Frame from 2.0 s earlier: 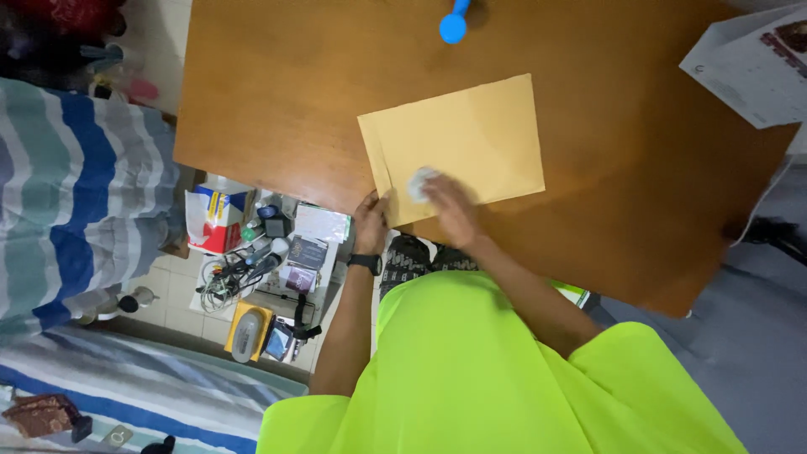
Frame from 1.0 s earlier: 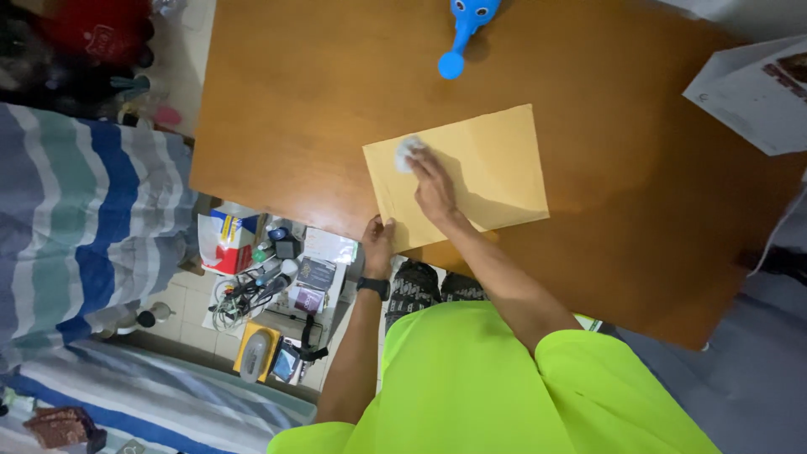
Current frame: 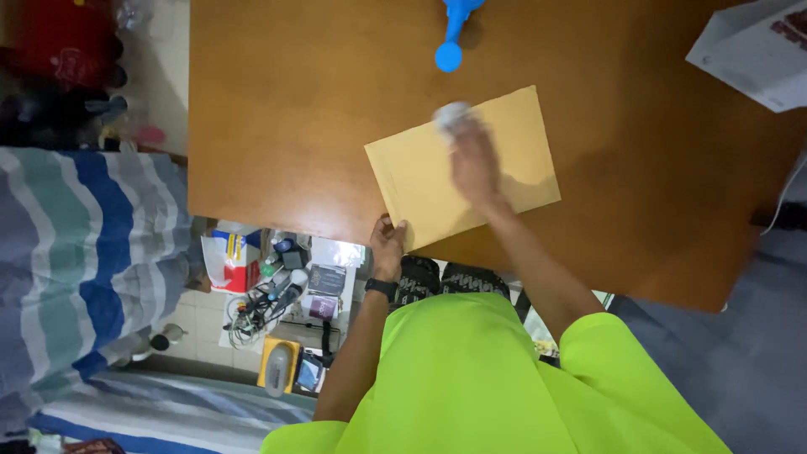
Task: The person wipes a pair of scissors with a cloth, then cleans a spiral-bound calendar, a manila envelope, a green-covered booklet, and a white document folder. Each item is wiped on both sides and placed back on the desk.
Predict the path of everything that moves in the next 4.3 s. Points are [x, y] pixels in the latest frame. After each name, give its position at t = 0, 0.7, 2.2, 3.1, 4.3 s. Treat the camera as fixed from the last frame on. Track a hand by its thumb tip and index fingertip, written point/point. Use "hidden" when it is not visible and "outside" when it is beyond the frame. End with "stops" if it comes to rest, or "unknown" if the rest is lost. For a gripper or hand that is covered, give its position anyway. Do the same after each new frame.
manila envelope: [463, 168] [463, 169] [498, 270] [677, 242] [696, 195]
light grey cloth: [453, 119] [530, 189] hidden [529, 215] [529, 215]
left hand: [402, 218]/[396, 220] [405, 217]/[393, 217] [443, 309]/[423, 269] [669, 253]/[661, 244] [672, 216]/[662, 194]
right hand: [454, 148]/[448, 125] [515, 214]/[523, 191] [534, 323]/[536, 322] [704, 280]/[710, 270] [696, 276]/[703, 277]

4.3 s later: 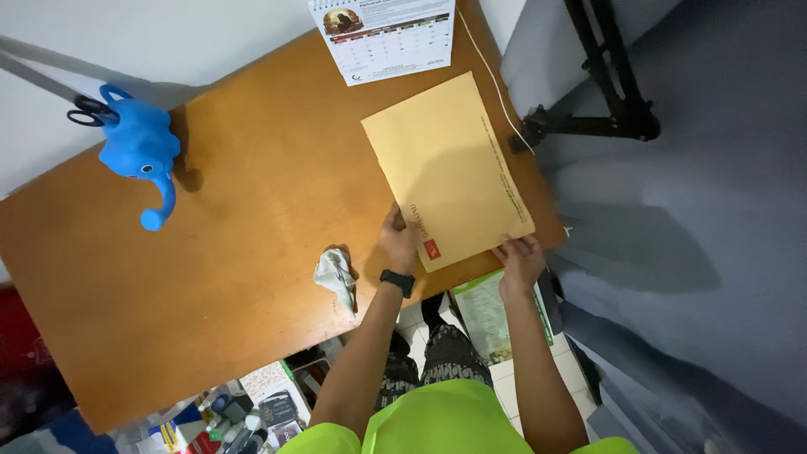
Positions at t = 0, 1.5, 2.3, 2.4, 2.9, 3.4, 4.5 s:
manila envelope: [449, 173] [461, 251] stops
green medical check-up booklet: [494, 315] [494, 315] [496, 312] [495, 311] [498, 315] [495, 341] outside
left hand: [420, 211]/[408, 196] outside [477, 343]/[461, 334] [478, 343]/[465, 334] [483, 338]/[473, 338] [473, 360]/[464, 348] outside
right hand: [502, 237]/[517, 231] [511, 453]/[508, 448] [524, 341]/[532, 324] [520, 340]/[529, 323] [523, 339]/[529, 321] [533, 355]/[540, 344] [377, 430]/[378, 409]

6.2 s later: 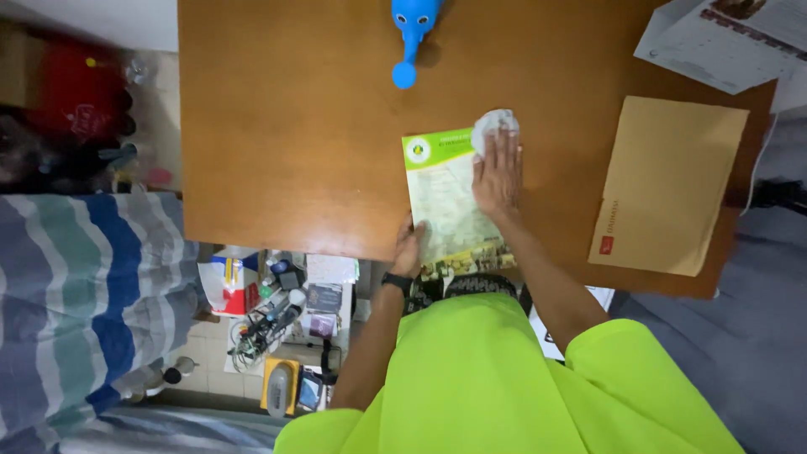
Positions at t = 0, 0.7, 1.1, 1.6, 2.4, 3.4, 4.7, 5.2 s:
light grey cloth: [496, 127] [440, 243] [507, 232] [437, 200] [431, 233] [499, 179] [437, 236] [504, 202]
green medical check-up booklet: [454, 204] [471, 187] [469, 186] [470, 184] [470, 183] [466, 186] [471, 185] [493, 138]
left hand: [424, 219]/[419, 205] [420, 245]/[430, 244] [429, 253]/[432, 246] [420, 249]/[430, 245] [410, 248]/[431, 247] [435, 253]/[434, 248] [416, 243]/[432, 244] [476, 233]/[494, 221]
right hand: [472, 162]/[484, 137] [466, 249]/[460, 227] [508, 258]/[505, 235] [442, 221]/[437, 193] [439, 257]/[426, 235] [490, 206]/[492, 179] [437, 261]/[433, 237] [504, 242]/[508, 207]

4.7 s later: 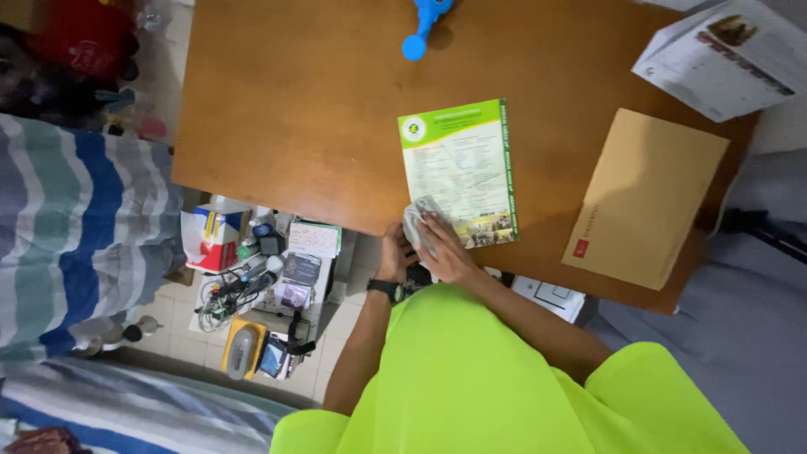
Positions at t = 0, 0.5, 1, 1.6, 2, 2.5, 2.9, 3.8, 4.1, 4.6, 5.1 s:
light grey cloth: [420, 219] [486, 195] [527, 237] [438, 202] [416, 137] [432, 179] [432, 236] [415, 170] [497, 117] [473, 220] [417, 141]
green medical check-up booklet: [459, 175] [484, 125] [471, 181] [454, 185] stops
left hand: [399, 222]/[414, 226] [455, 209]/[474, 205] [427, 223]/[417, 207] [408, 217]/[409, 215] [407, 218]/[409, 219] [400, 216]/[414, 218] [393, 214]/[412, 214] [402, 213]/[411, 212] [418, 223]/[413, 216] [418, 224]/[413, 215] [388, 216]/[411, 217]
right hand: [416, 240]/[416, 218] [480, 226]/[488, 193] [514, 227]/[525, 210] [431, 221]/[428, 198] [410, 166]/[409, 139] [426, 214]/[429, 190] [439, 255]/[430, 236] [415, 197]/[405, 174] [469, 145]/[479, 120] [460, 243]/[461, 223] [406, 170]/[407, 145]

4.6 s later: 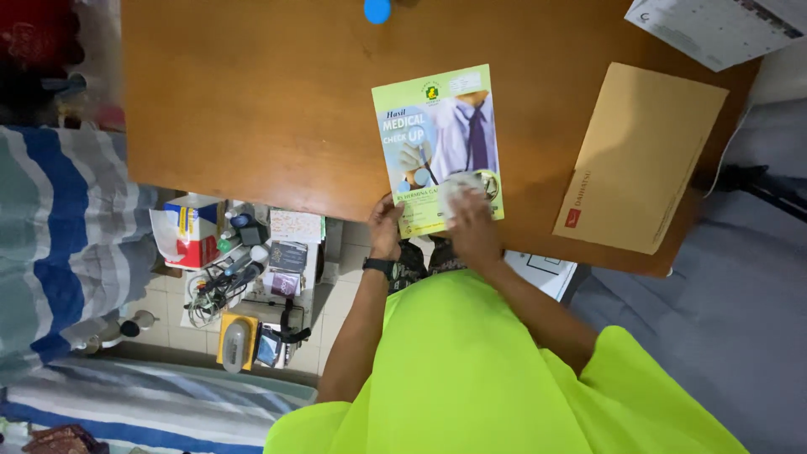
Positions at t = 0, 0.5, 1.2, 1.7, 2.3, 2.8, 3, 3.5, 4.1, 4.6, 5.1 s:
light grey cloth: [460, 193] [392, 111] [457, 80] [486, 175] [428, 183] [458, 134] [490, 166] [538, 177] [481, 152] [462, 164] [462, 164]
green medical check-up booklet: [439, 150] [442, 149] [442, 151] [433, 148] [443, 144] [447, 92] [454, 159] [493, 181] [396, 121] [421, 149] [484, 123]
left hand: [403, 200]/[397, 191] [369, 196]/[395, 194] [392, 196]/[400, 194] [391, 194]/[397, 192] [386, 174]/[408, 172] [442, 177]/[451, 170] [431, 175]/[378, 126] [420, 190]/[405, 200] [339, 166]/[329, 177] [354, 174]/[358, 173] [415, 133]/[376, 87]
right hand: [448, 220]/[448, 197] [382, 145]/[381, 116] [434, 122]/[440, 92] [462, 204]/[471, 178] [431, 214]/[425, 187] [456, 173]/[455, 135] [488, 193]/[486, 180] [470, 187]/[459, 155] [506, 138]/[495, 128] [494, 173]/[545, 136] [532, 222]/[559, 207]

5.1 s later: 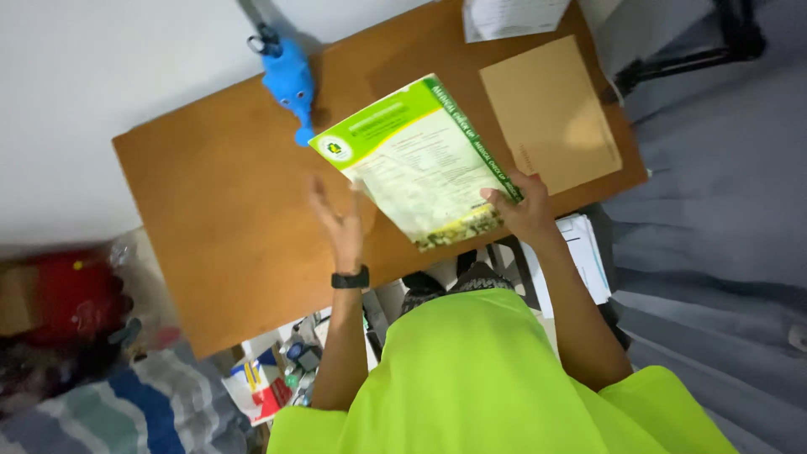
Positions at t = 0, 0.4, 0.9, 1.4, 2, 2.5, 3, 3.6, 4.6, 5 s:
green medical check-up booklet: [419, 161] [491, 166] [528, 133] [534, 126] [533, 147] [533, 147] [533, 147] [533, 147] hidden hidden
white spiral-bound notebook: [574, 261] [574, 261] [574, 261] [574, 261] [574, 261] [574, 261] [574, 261] [574, 261] [558, 268] [573, 274]
left hand: [363, 186]/[323, 175] [479, 198]/[466, 185] [518, 155]/[503, 145] [536, 154]/[524, 144] [548, 151]/[542, 146] outside outside [527, 331]/[518, 327] [526, 314]/[514, 307] [531, 311]/[523, 308]
right hand: [480, 195]/[492, 174] [557, 194]/[580, 176] [601, 151]/[614, 142] [607, 138]/[616, 128] [601, 163]/[614, 155] [557, 308]/[557, 298] [579, 383]/[576, 376] [591, 326]/[588, 327] [577, 297]/[585, 293] [597, 302]/[600, 297]

